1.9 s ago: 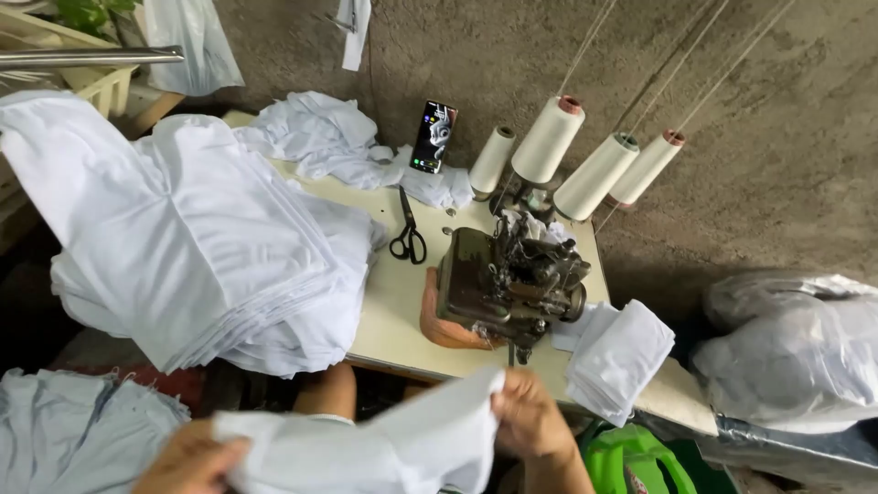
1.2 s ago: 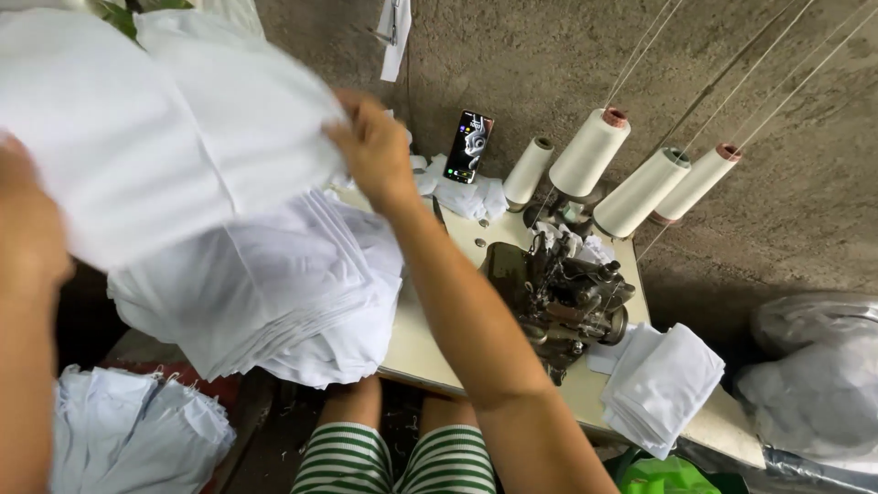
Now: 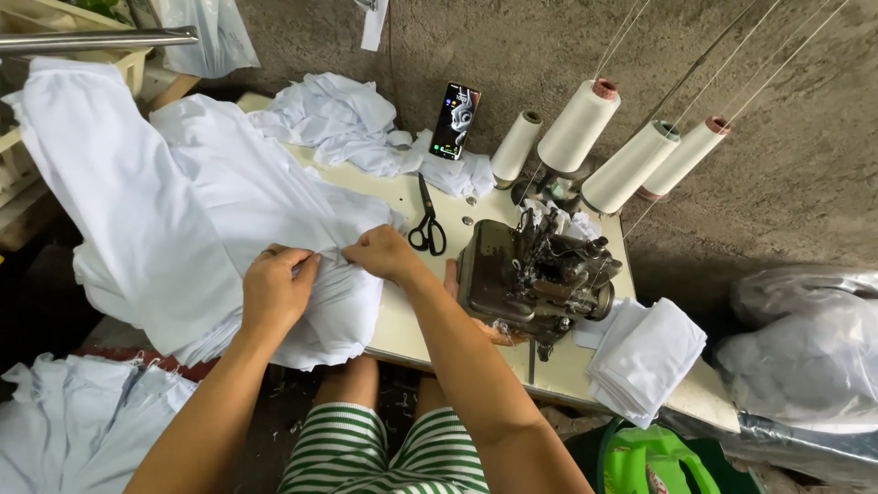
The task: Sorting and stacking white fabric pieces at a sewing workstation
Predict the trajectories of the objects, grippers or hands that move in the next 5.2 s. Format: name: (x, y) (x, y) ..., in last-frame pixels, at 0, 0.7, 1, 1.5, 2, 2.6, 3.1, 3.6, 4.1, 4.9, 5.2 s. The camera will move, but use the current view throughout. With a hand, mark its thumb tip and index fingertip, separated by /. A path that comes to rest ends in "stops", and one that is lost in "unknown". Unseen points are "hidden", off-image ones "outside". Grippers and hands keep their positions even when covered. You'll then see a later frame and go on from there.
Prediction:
left hand: (317, 258)/(312, 258) (329, 255)/(327, 253) (327, 263)/(326, 263) (346, 269)/(335, 256) (312, 262)/(316, 261) (329, 267)/(321, 259) (335, 273)/(329, 268) (334, 273)/(328, 267) (333, 286)/(333, 268) (339, 278)/(334, 276) (336, 274)/(333, 276)
right hand: (349, 259)/(352, 262) (348, 249)/(353, 253) (362, 261)/(366, 266) (355, 257)/(354, 255) (370, 264)/(354, 258) (362, 272)/(355, 273) (350, 275)/(349, 269) (345, 266)/(341, 263) (375, 265)/(357, 258) (360, 275)/(361, 275) (345, 286)/(357, 282)

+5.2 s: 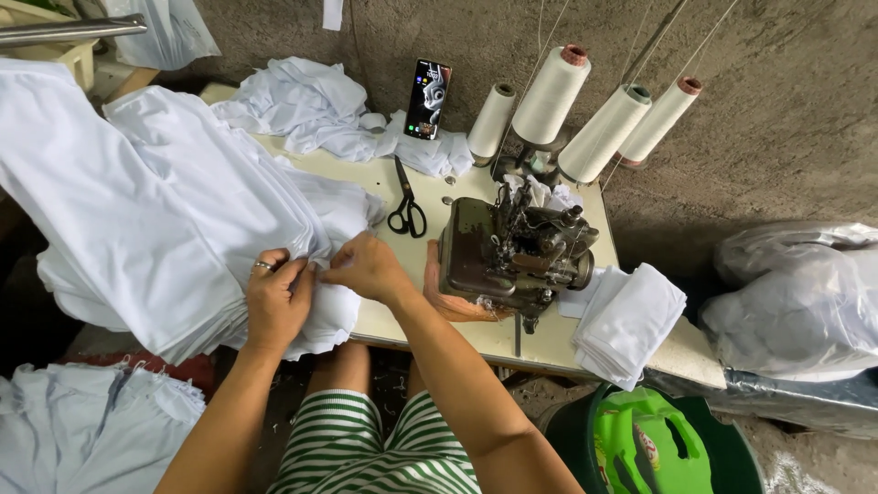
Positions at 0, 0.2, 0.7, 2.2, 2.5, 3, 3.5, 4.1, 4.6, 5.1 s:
white fabric sleeve piece: hidden hidden hidden (365, 110) (416, 201) (469, 362) (509, 394) (507, 428) (490, 387) (461, 371)
left hand: (310, 263)/(307, 266) (320, 272)/(307, 265) (286, 245)/(283, 249) (357, 55)/(361, 46) (486, 143)/(496, 122) (437, 265)/(440, 256) (476, 331)/(469, 340) (559, 371)/(617, 372) (536, 324)/(516, 311) (564, 323)/(558, 319)
right hand: (320, 276)/(333, 271) (325, 257)/(333, 256) (345, 264)/(347, 266) unknown

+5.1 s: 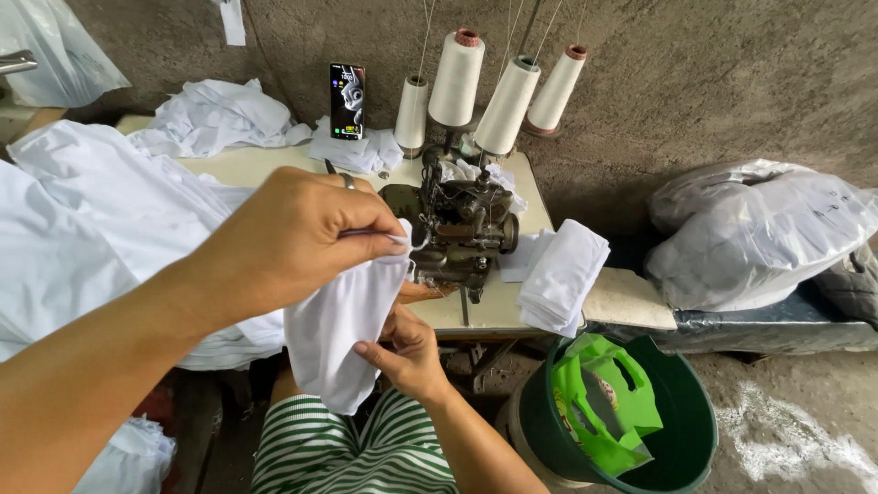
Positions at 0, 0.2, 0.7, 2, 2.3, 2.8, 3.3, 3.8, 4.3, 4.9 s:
white fabric sleeve piece: (343, 322) (331, 320) (319, 297) (317, 324) (306, 318) (313, 314) (359, 300) (395, 342) (407, 338) (406, 331)
left hand: (402, 249)/(401, 248) (356, 240)/(371, 229) (287, 230)/(285, 207) (352, 257)/(355, 255) (330, 257)/(331, 248) (227, 249)/(222, 233) (386, 211)/(389, 207) (407, 260)/(414, 254) (425, 263)/(433, 242) (428, 264)/(436, 241)
right hand: (359, 346)/(371, 346) (359, 365)/(357, 360) (386, 342)/(385, 337) (333, 350)/(343, 335) (339, 345)/(334, 341) (385, 332)/(389, 326) (394, 360)/(401, 347) (407, 387)/(407, 392) (426, 379)/(428, 377) (423, 372)/(426, 373)

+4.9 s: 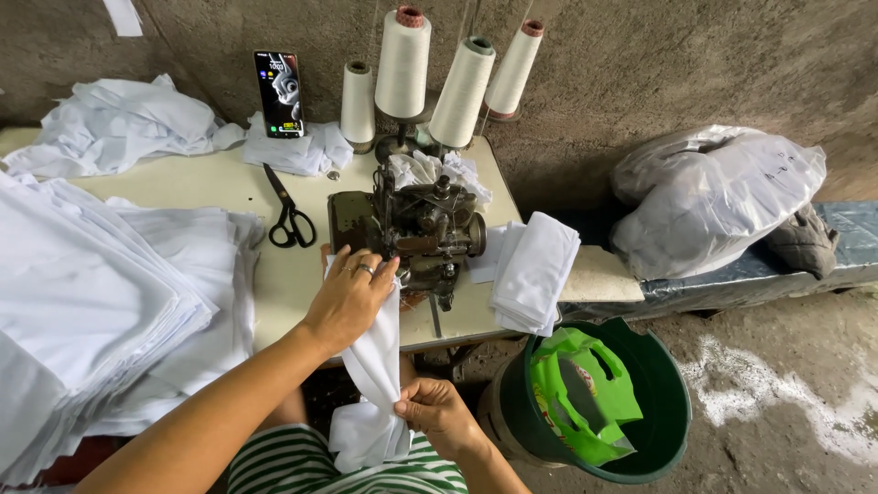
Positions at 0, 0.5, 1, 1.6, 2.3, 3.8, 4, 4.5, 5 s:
white fabric sleeve piece: (373, 364) (375, 370) (371, 366) (366, 356) (362, 325) (356, 285) (351, 290) (357, 308) (358, 308)
left hand: (390, 286)/(397, 259) (376, 293)/(391, 262) (384, 286)/(393, 261) (390, 296)/(390, 271) (388, 295)/(378, 250) (405, 415)/(385, 360) (368, 386)/(367, 381) (304, 356)/(354, 343) (310, 364)/(322, 353)
right hand: (397, 405)/(399, 405) (395, 403)/(398, 403) (394, 401)/(396, 402) (390, 371)/(390, 377) (389, 314)/(390, 319) (407, 429)/(394, 393) (419, 367)/(420, 347) (413, 391)/(418, 381) (414, 410)/(419, 395)

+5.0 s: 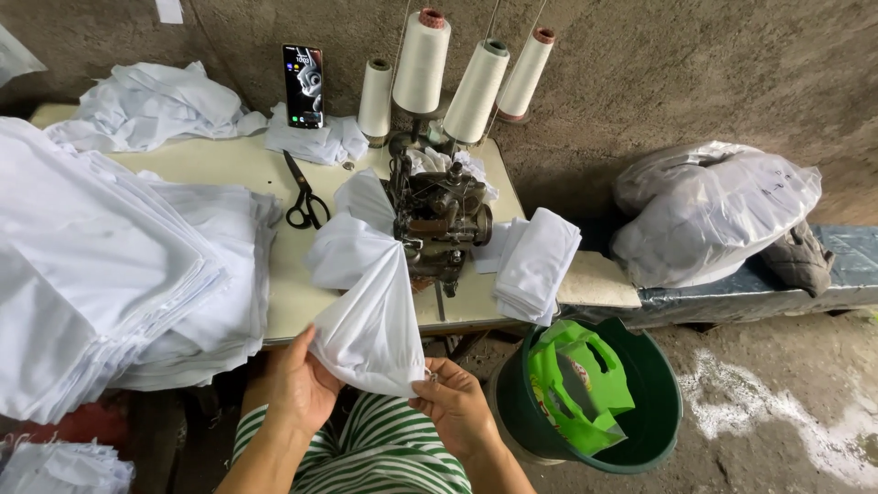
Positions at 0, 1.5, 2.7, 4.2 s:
white fabric sleeve piece: (368, 285) (379, 276) (350, 249) (356, 233)
left hand: (320, 334)/(331, 326) (349, 264)/(361, 261) (398, 267)/(400, 250) (403, 297)/(404, 288)
right hand: (416, 384)/(421, 371) (449, 362)/(449, 359) (400, 301)/(400, 302) (400, 303)/(405, 284)

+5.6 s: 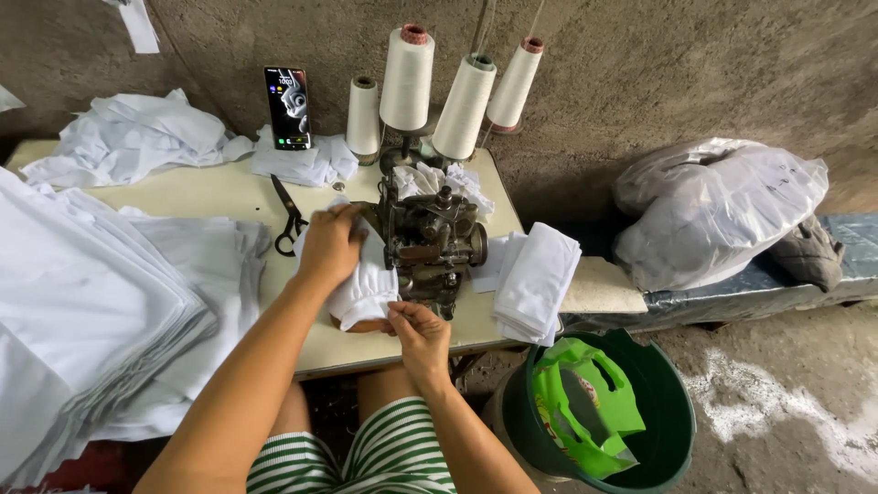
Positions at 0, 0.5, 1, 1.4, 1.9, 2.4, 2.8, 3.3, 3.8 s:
white fabric sleeve piece: (359, 274) (354, 252) (327, 246) (341, 339) (388, 362) (394, 406) (322, 384) outside outside
left hand: (368, 233)/(361, 214) (349, 198)/(341, 200) (296, 198)/(288, 201) (313, 343)/(322, 347) (333, 358)/(311, 329) (350, 421)/(352, 411) (172, 471)/(177, 445) outside outside
right hand: (391, 313)/(389, 307) (388, 292)/(385, 281) (387, 290)/(389, 275) (394, 296)/(380, 298) (423, 273)/(424, 277) (443, 367)/(442, 363) (479, 286)/(481, 289) outside (348, 437)/(339, 438)

